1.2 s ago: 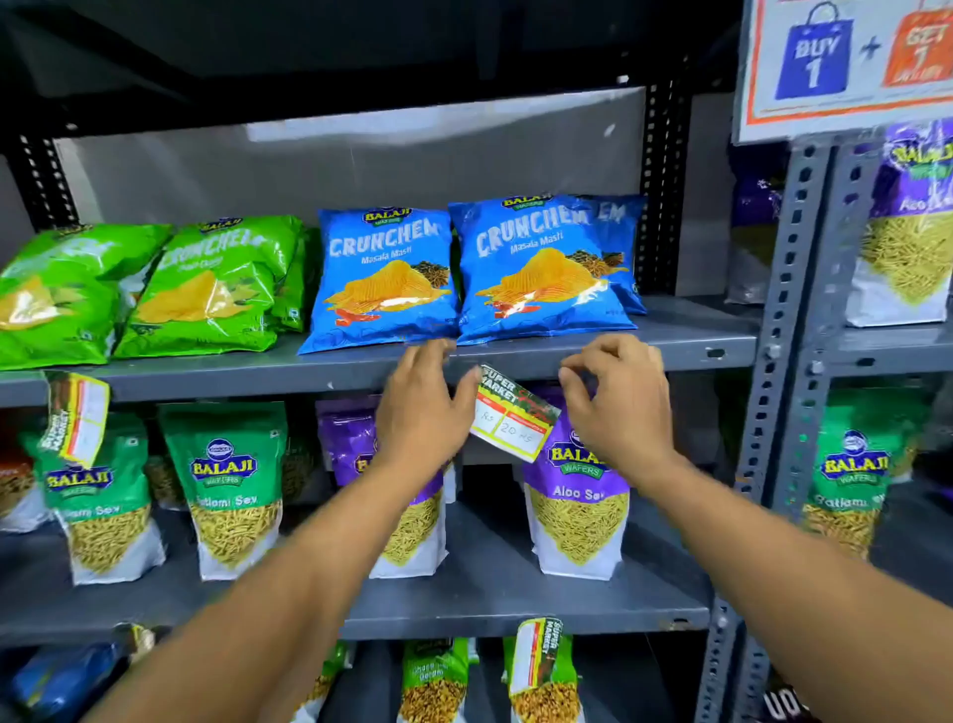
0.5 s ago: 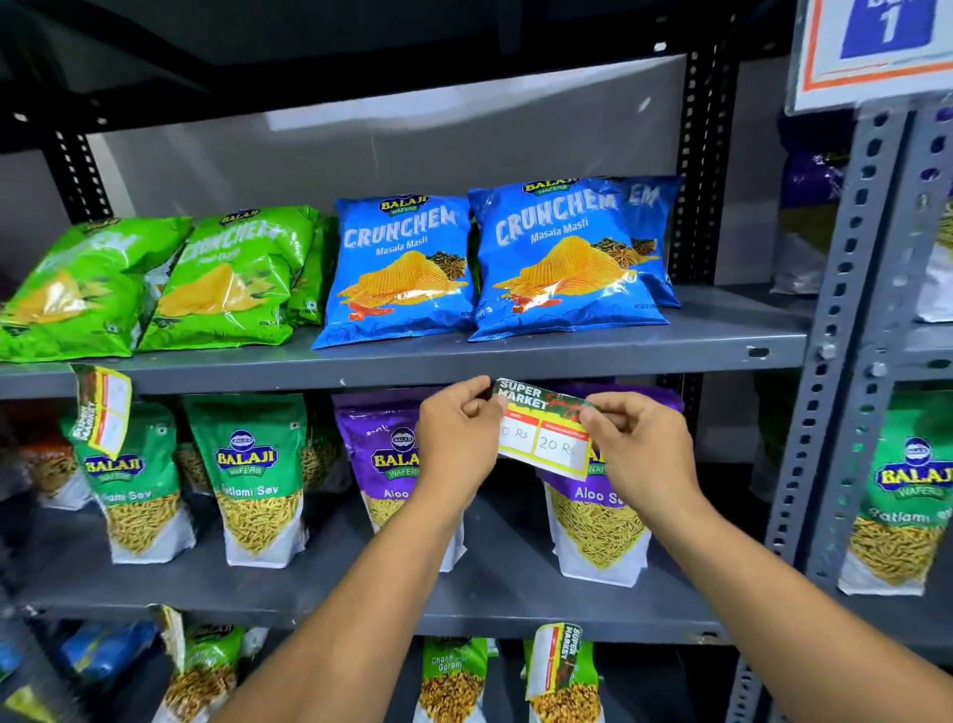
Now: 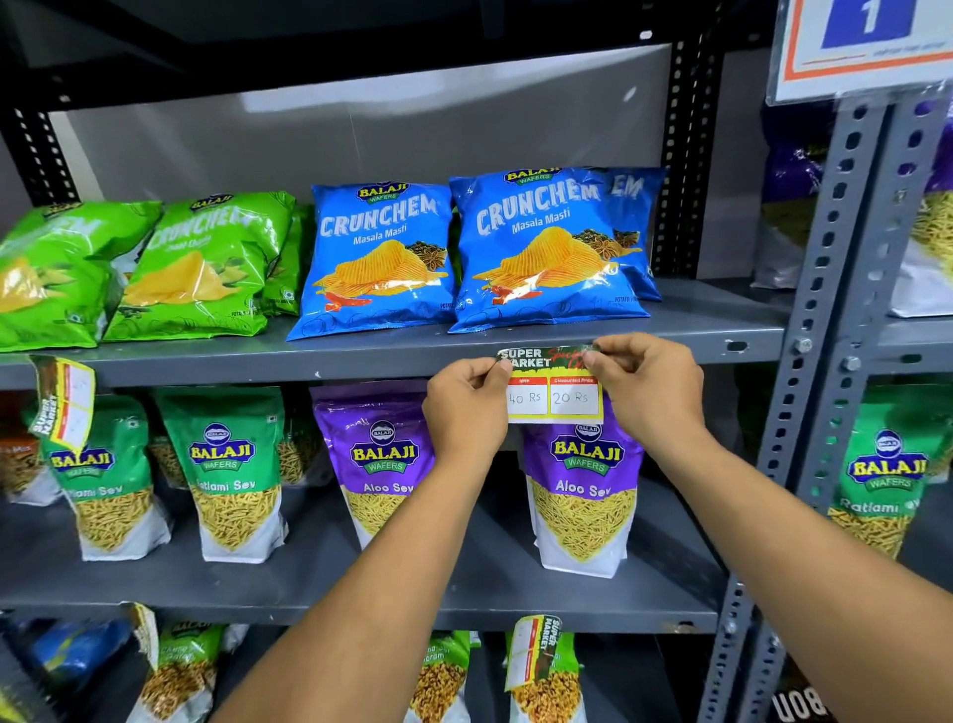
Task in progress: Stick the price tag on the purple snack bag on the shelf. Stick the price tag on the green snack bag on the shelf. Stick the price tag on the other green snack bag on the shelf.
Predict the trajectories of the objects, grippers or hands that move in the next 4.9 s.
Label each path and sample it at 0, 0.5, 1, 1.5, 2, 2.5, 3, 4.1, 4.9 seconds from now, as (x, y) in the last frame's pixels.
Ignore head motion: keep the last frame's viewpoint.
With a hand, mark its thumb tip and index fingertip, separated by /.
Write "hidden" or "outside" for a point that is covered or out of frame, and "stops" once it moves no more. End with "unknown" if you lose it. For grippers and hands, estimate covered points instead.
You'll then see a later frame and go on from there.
yellow supermarket price tag: (532, 650) (532, 650) (532, 650) (542, 668) (552, 686) (556, 675) (562, 640) (561, 637) hidden
yellow supermarket price tag: (144, 634) (144, 634) (144, 634) (144, 634) (144, 634) (144, 634) (144, 634) (144, 634) (125, 643)
left hand: (504, 359)/(508, 372) (507, 351)/(469, 380) (506, 600)/(500, 588) (539, 651)/(549, 625) (542, 644)/(541, 639) (525, 646)/(524, 643) (526, 618)/(527, 627) (356, 697)/(352, 712) (135, 665)/(132, 660)
right hand: (586, 348)/(593, 349) (583, 343)/(621, 359) (602, 627)/(608, 633) (529, 701)/(526, 690) (564, 695)/(557, 707) (588, 660)/(592, 659) (592, 621)/(596, 631) (539, 705)/(557, 699) (127, 617)/(127, 594)

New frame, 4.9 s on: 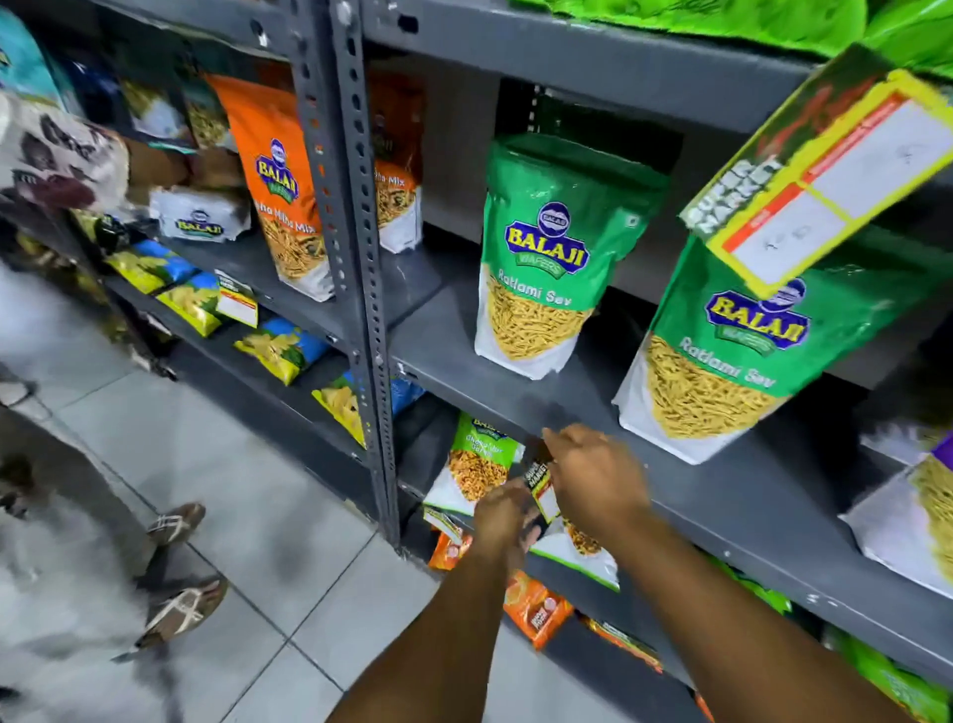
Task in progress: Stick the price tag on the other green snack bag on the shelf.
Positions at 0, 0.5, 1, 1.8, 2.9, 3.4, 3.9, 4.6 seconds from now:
yellow supermarket price tag: (539, 480) (520, 482) (546, 472) (560, 472) stops
yellow supermarket price tag: (819, 167) (819, 167) (819, 167) (819, 167) (729, 253) (762, 194) (790, 160) (804, 159)
left hand: (523, 492)/(529, 491) (495, 461)/(496, 457) (517, 439)/(509, 451) (553, 404)/(538, 390) (709, 195)/(705, 184) (752, 118)/(732, 122) (795, 62)/(763, 56) (846, 24)/(732, 1)
right hand: (559, 463)/(548, 429) (569, 505)/(574, 507) (593, 501)/(589, 498) (615, 439)/(631, 418) (829, 216)/(844, 225) (873, 170)/(874, 188) (944, 88)/(948, 112) (946, 50)/outside

